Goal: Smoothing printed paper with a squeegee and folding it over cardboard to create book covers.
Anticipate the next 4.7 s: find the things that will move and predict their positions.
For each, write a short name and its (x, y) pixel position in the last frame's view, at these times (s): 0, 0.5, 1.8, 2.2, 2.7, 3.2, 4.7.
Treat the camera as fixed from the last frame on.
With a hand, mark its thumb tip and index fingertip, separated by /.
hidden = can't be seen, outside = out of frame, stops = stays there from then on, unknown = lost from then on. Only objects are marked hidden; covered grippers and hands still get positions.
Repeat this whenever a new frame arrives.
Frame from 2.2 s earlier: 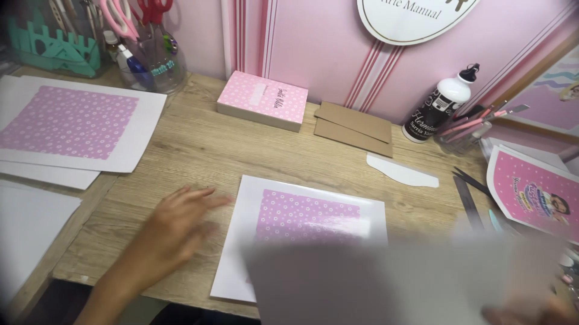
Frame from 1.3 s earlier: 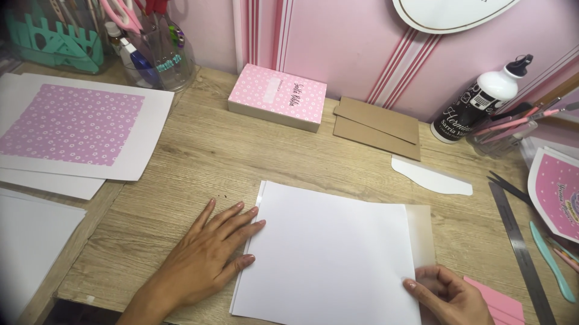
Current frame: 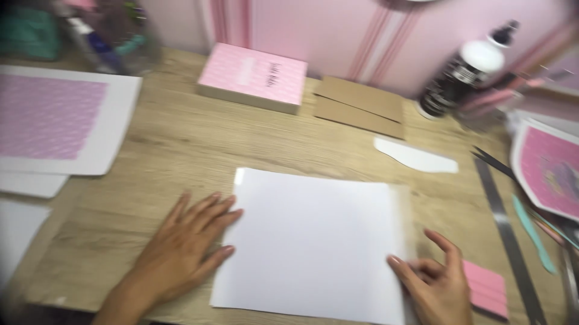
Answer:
white-backed laminating sheet: (312, 246) (311, 244) (306, 232) (307, 232) (305, 227) (304, 231) (311, 228)
left hand: (234, 251)/(243, 214) (237, 246)/(241, 213) (391, 250)/(396, 209) (385, 246)/(399, 212) (384, 248)/(388, 229) outside unknown
right hand: (393, 259)/(424, 233) (393, 257)/(429, 234) (395, 251)/(423, 236) (436, 219)/(445, 209) (355, 188)/(345, 174) (360, 197)/(347, 171) (414, 210)/(401, 186)

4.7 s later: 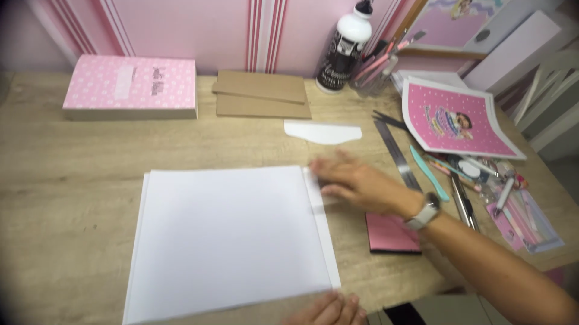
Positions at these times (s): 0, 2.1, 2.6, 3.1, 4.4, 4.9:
white curved scraper: (323, 133) (322, 127) (360, 200) (334, 218) (181, 145) (340, 154)
right hand: (325, 191)/(309, 171) (329, 140)/(313, 125) (376, 198)/(358, 198) (354, 220)/(330, 220) (214, 141)/(196, 140) (340, 162)/(341, 150)

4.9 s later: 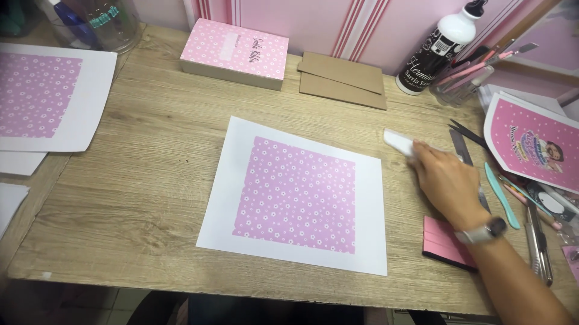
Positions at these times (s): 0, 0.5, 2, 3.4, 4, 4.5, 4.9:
pink squeegee: (448, 242) (443, 235) (333, 127) (338, 149) (301, 163) (280, 145) (396, 244)
right hand: (411, 160)/(414, 149) (443, 259)/(437, 223) (328, 126)/(321, 120) (336, 160)/(329, 152) (297, 169)/(289, 167) (278, 150)/(273, 143) (391, 253)/(381, 245)

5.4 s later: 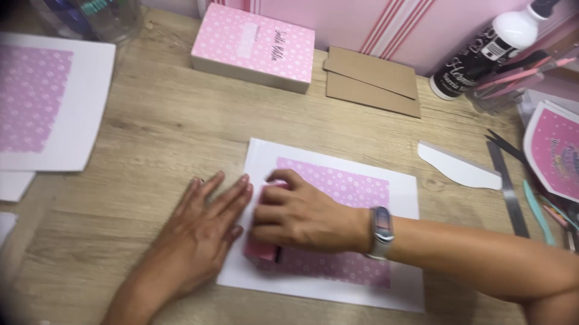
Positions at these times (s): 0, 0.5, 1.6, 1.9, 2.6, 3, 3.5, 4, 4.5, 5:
pink squeegee: (268, 226) (456, 302) (440, 303) (307, 279) (474, 224) (478, 236) (500, 241) stops
pink Santa Biblia book: (254, 44) (254, 44) (254, 44) (254, 44) (254, 44) (254, 44) (253, 47) (251, 35) (363, 159) (347, 166)
left hand: (240, 228)/(253, 190) (243, 233)/(256, 191) (242, 233)/(255, 191) (242, 232)/(255, 189) (242, 232)/(255, 189) (233, 217)/(245, 172) (201, 28)/(193, 27) (205, 30)/(196, 17) (302, 158)/(273, 106) (296, 169)/(284, 110)
right hand: (252, 236)/(255, 235) (461, 313)/(433, 299) (442, 319)/(418, 305) (291, 300)/(301, 296) (486, 239)/(473, 211) (462, 231)/(461, 203) (303, 21)/(315, 54) (306, 26)/(316, 10) (426, 160)/(427, 136) (401, 173)/(404, 145)

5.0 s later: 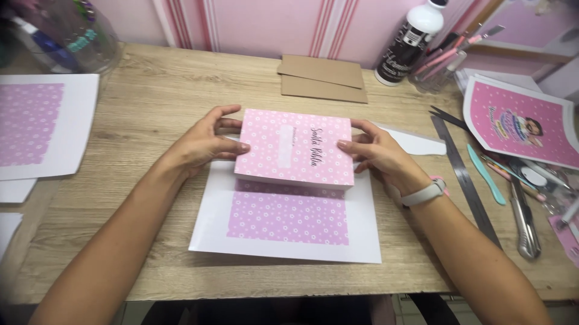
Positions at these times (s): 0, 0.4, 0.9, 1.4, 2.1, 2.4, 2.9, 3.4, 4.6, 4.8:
pink squeegee: (436, 188) (436, 188) (436, 188) (436, 188) (436, 188) (436, 188) (391, 200) (284, 149) (219, 175) (287, 178)
pink Santa Biblia book: (296, 147) (294, 147) (294, 148) (222, 63) (214, 64) stops
left hand: (249, 152)/(237, 107) (247, 153)/(236, 108) (247, 153)/(237, 109) (178, 57)/(167, 41) (181, 60)/(172, 40) (218, 211)/(229, 160) (210, 248)/(225, 165) (212, 250)/(224, 161) (212, 243)/(222, 160) (210, 240)/(221, 161)
right hand: (338, 144)/(344, 124) (338, 145)/(345, 125) (337, 145)/(345, 124) (263, 53)/(274, 52) (332, 78)/(323, 62) (417, 230)/(406, 187) (384, 209)/(381, 204) (278, 161)/(274, 161) (214, 187)/(214, 185) (286, 197)/(281, 186)

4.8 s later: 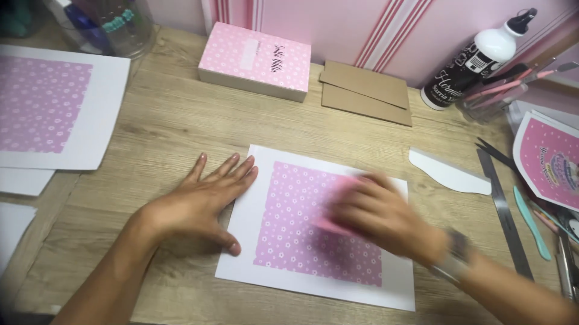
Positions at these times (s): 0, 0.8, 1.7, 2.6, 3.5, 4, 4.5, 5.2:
purple floral printed sheet: (319, 224) (319, 224) (319, 224) (319, 224) (319, 224) (319, 224) (319, 224) (334, 229)
pink squeegee: (338, 207) (273, 238) (263, 251) (266, 264) (361, 280) (286, 218) (333, 282) (501, 277)
left hand: (236, 254)/(257, 169) (234, 255)/(259, 171) (232, 253)/(257, 170) (233, 255)/(256, 173) (235, 260)/(259, 172) (237, 261)/(258, 169) (239, 257)/(261, 170) (390, 181)/(379, 175)
right hand: (332, 226)/(328, 213) (263, 250)/(261, 249) (258, 260)/(256, 265) (244, 274)/(248, 274) (353, 283)/(347, 270) (294, 220)/(307, 222) (297, 227)/(301, 233) (466, 284)/(480, 249)

